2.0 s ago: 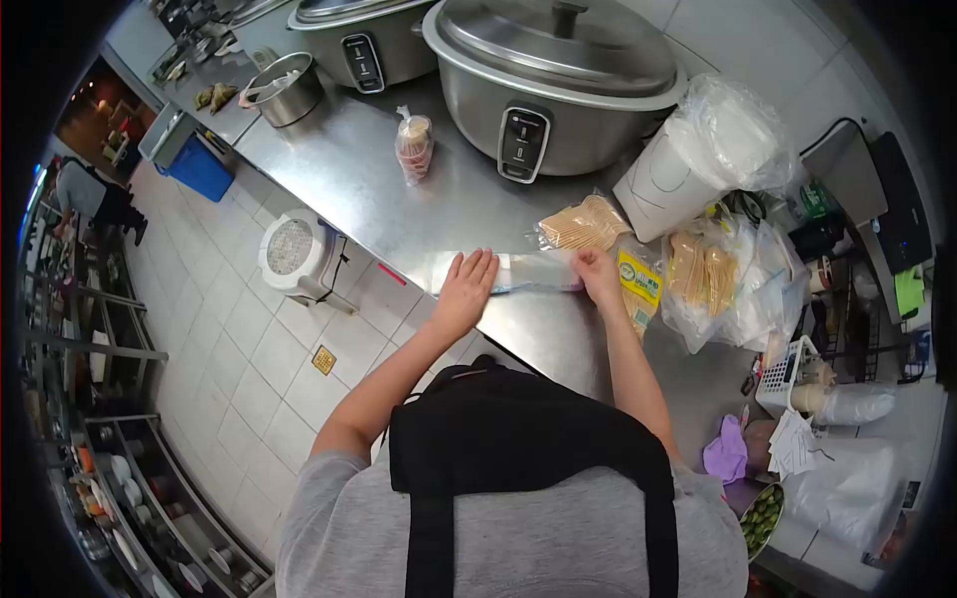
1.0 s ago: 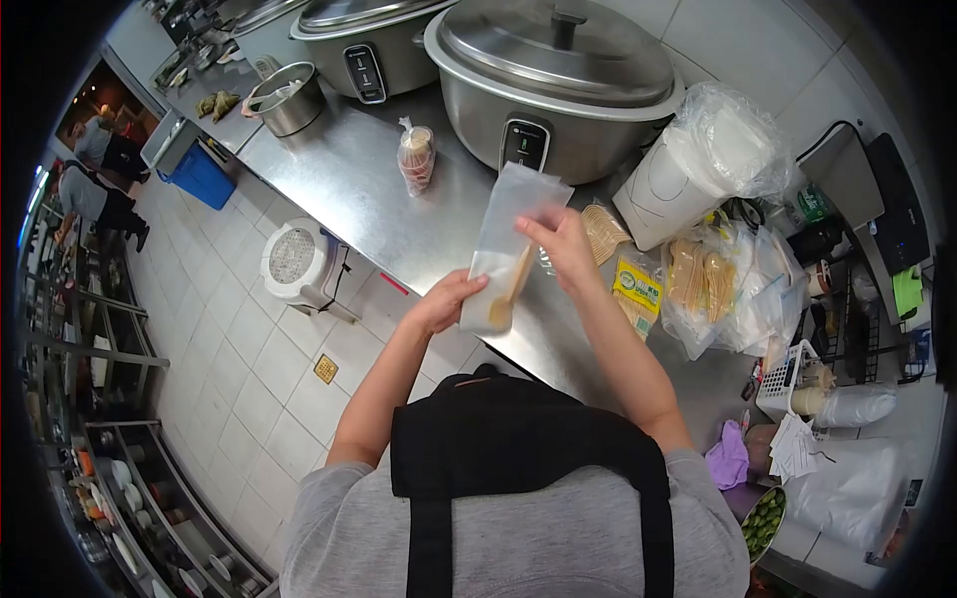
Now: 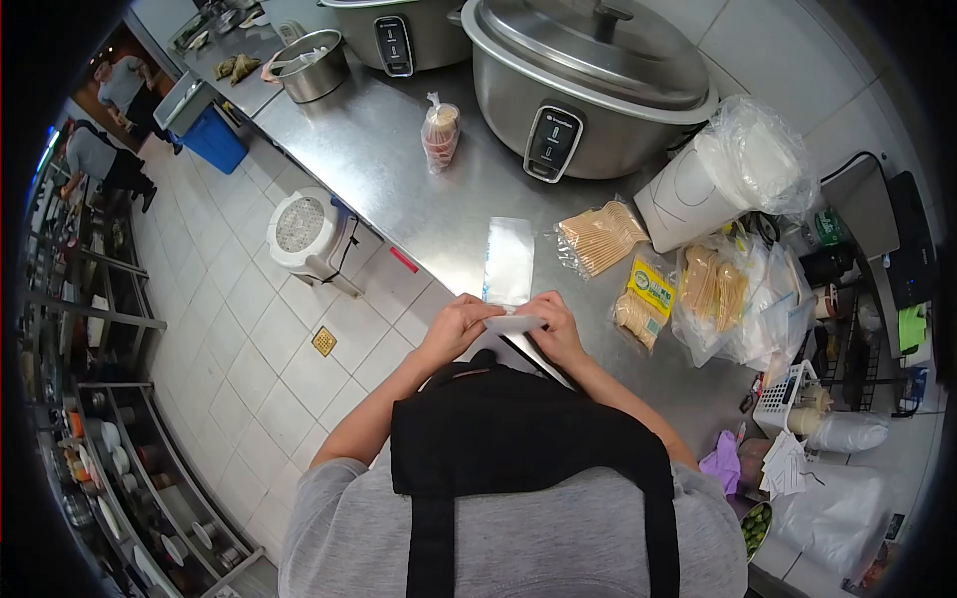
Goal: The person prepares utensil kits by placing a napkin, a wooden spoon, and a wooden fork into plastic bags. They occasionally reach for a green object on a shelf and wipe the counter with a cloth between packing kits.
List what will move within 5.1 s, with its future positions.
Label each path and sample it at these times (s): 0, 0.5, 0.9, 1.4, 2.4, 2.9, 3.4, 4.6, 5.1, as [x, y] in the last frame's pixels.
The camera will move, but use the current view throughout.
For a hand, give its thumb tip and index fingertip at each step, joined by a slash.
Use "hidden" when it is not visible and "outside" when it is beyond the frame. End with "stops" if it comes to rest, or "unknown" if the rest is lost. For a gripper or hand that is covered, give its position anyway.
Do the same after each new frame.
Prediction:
clear plastic bag packed with napkin and wooden utensils: [508, 275] [506, 279] [514, 295] [589, 302] [590, 292] [588, 294] [599, 291] [562, 289] [801, 328]
left hand: [486, 324]/[496, 312] [497, 293]/[495, 306] [511, 278]/[533, 283] [589, 295]/[592, 298] [585, 279]/[600, 290] [587, 281]/[597, 289] [596, 272]/[603, 283] [558, 270]/[566, 276] [586, 300]/[588, 282]
right hand: [525, 326]/[521, 316] [532, 291]/[534, 300] [540, 297]/[541, 307] [605, 300]/[606, 299] [928, 317]/[925, 321] [922, 334]/[917, 337] [800, 304]/[803, 291] [581, 322]/[568, 320] [791, 347]/[783, 342]

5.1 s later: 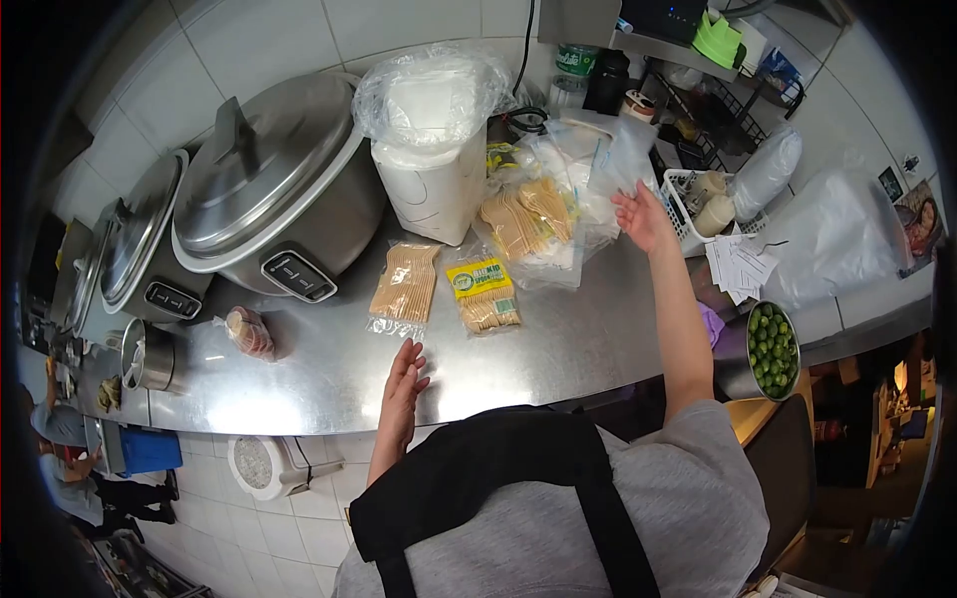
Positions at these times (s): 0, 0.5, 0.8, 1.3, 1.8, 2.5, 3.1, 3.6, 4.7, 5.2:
clear plastic bag packed with napkin and wooden utensils: [625, 161] [606, 168] stops
clear plastic bag with blue print: hidden hidden hidden hidden [514, 301] [413, 386] [375, 366] [426, 390] [409, 397] [375, 403]
left hand: [412, 363]/[412, 342] [409, 368]/[411, 348] [426, 370]/[430, 350] [443, 370]/[450, 348] [430, 379]/[420, 345] [394, 372]/[397, 373] [367, 357]/[322, 335] [410, 373]/[408, 377] [382, 360]/[366, 350] [356, 390]/[322, 368]
right hand: [633, 185]/[623, 189] [662, 281]/[671, 267] [668, 320]/[679, 307] [583, 292]/[584, 273] [541, 281]/[547, 276] [418, 317]/[409, 279] [379, 354]/[398, 346] [532, 274]/[539, 274] [436, 358]/[441, 353] [392, 364]/[403, 353]

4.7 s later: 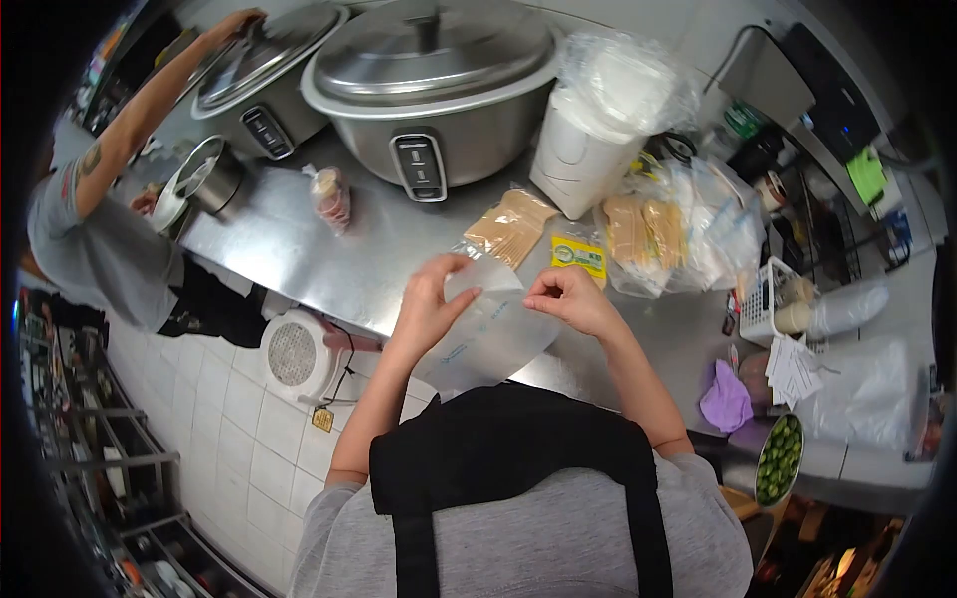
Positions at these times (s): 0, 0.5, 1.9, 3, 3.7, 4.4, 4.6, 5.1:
clear plastic bag with blue print: [481, 329] [444, 318] [428, 209] [422, 257] stops
left hand: [477, 282]/[466, 264] [437, 296]/[414, 260] [314, 251]/[343, 217] [429, 329]/[441, 301] [427, 332]/[431, 313] [430, 328]/[433, 307] [430, 328]/[433, 309] [454, 340]/[459, 322]
right hand: [525, 307]/[530, 305] [478, 291]/[494, 287] [478, 204]/[475, 196] [550, 240]/[554, 229] [635, 84]/[632, 72] [629, 83]/[629, 74] [629, 76]/[633, 72] [571, 237]/[577, 225]

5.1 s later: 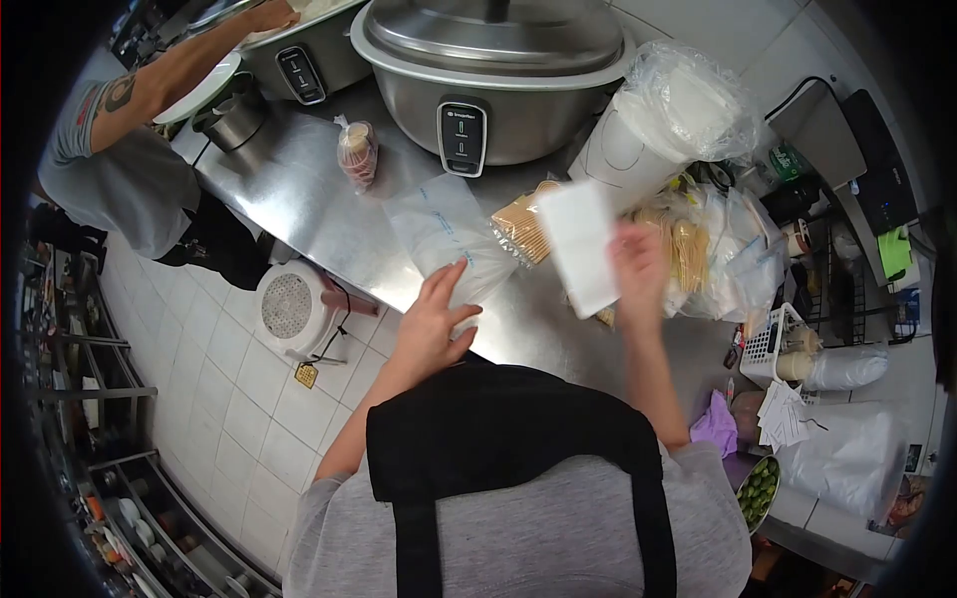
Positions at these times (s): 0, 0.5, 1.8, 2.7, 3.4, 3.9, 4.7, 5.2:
clear plastic bag with blue print: [449, 239] [453, 231] [463, 275] [475, 276] [473, 267] stops
white paper napkin: [579, 247] [506, 308] [427, 273] [440, 269] stops
wooden fork: hidden hidden hidden hidden [672, 314] [534, 265] [575, 312] [553, 276]
wooden spoon: hidden hidden hidden hidden hidden hidden [636, 310] [553, 284]
left hand: [469, 326]/[478, 309] [468, 279]/[492, 253] [401, 278]/[410, 264] [437, 286]/[432, 258] [524, 305]/[537, 292] [530, 281]/[548, 278] [576, 298]/[588, 311] [554, 285]/[567, 281]
right hand: [612, 246]/[620, 235] [520, 327]/[517, 291] [434, 265]/[431, 268] [679, 286]/[680, 290] [673, 345]/[670, 348] [699, 290]/[699, 291] [622, 347]/[614, 344] [548, 320]/[536, 320]

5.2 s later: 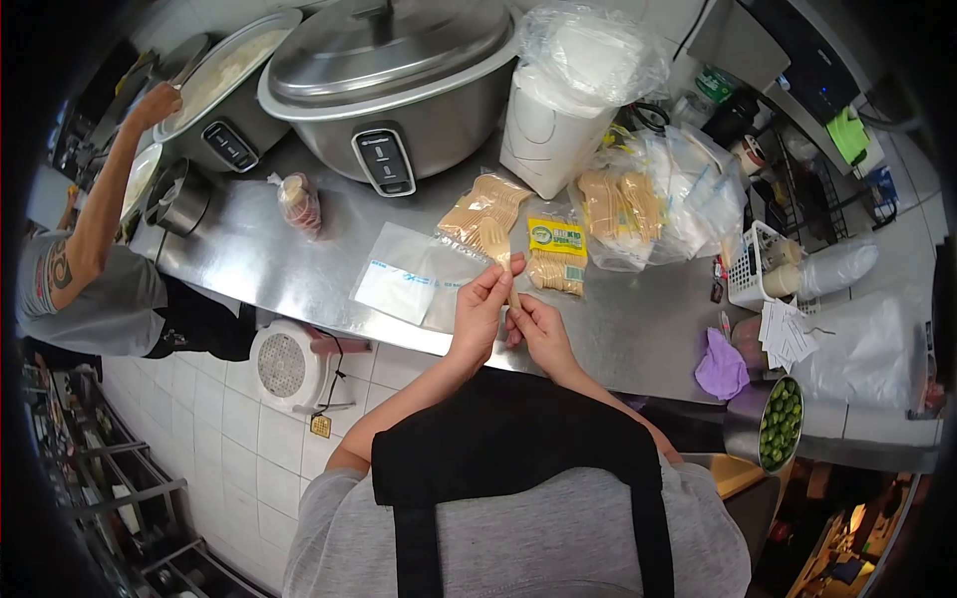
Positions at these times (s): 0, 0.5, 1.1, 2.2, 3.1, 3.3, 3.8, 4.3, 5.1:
clear plastic bag with blue print: [419, 278] [419, 278] [429, 291] [441, 229] [443, 252] [427, 248] [436, 310] stops
white paper napkin: [395, 292] [395, 292] [395, 292] [398, 229] hidden hidden [400, 309] [404, 320] [404, 321]
wooden fork: [502, 265] [455, 306] [521, 312] [438, 249] [440, 279] [439, 284] [437, 292] stops
wooden spoon: [505, 272] [452, 305] [518, 311] [438, 249] [440, 279] [439, 284] [437, 292] stops
left hand: [504, 273]/[518, 265] [416, 260]/[425, 240] [410, 247]/[422, 233] [412, 185]/[409, 191] [412, 246]/[410, 237] [359, 273]/[358, 262] [381, 342]/[381, 343] [386, 361]/[386, 357] [377, 342]/[378, 343]
right hand: [511, 308]/[500, 312] [488, 322]/[467, 316] [552, 322]/[546, 321] [511, 250]/[514, 245] [470, 224]/[468, 210] [483, 209]/[484, 207] [499, 291]/[504, 293] [452, 265]/[452, 276] [502, 308]/[503, 303]

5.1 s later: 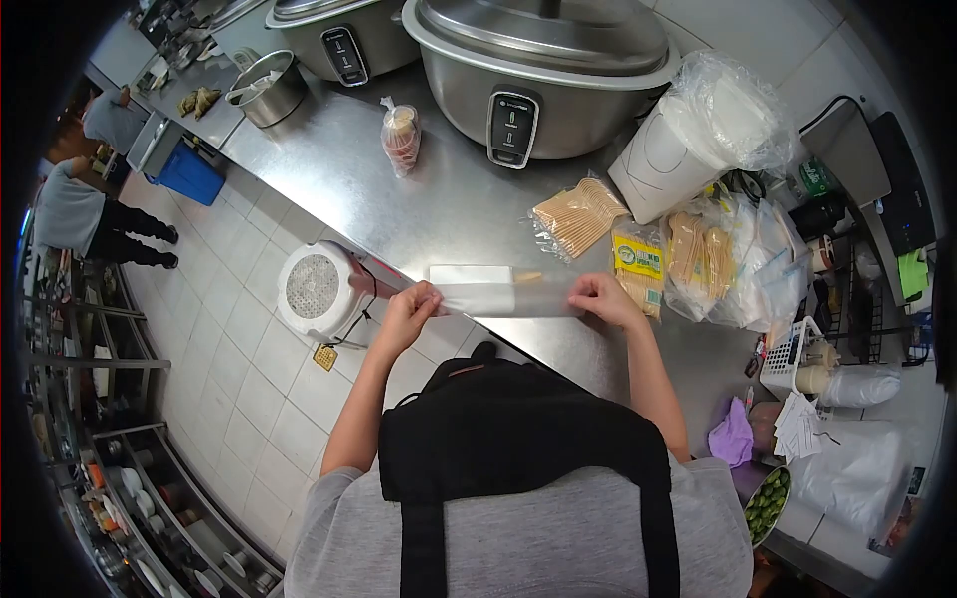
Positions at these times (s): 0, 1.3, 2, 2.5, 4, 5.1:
clear plastic bag with blue print: [502, 292] [522, 275] [525, 265] [512, 236] [497, 267] [557, 272]
white paper napkin: [471, 287] [483, 269] [498, 303] [518, 273] [493, 246] [559, 248]
left hand: [439, 297]/[438, 299] [500, 287]/[517, 260] [491, 277]/[506, 278] [505, 248]/[512, 235] [489, 294]/[485, 299] [560, 276]/[567, 284]
right hand: [569, 309]/[571, 305] [578, 277]/[583, 279] [561, 245]/[551, 247] [532, 205]/[536, 206] [522, 304]/[524, 301] [568, 294]/[582, 295]

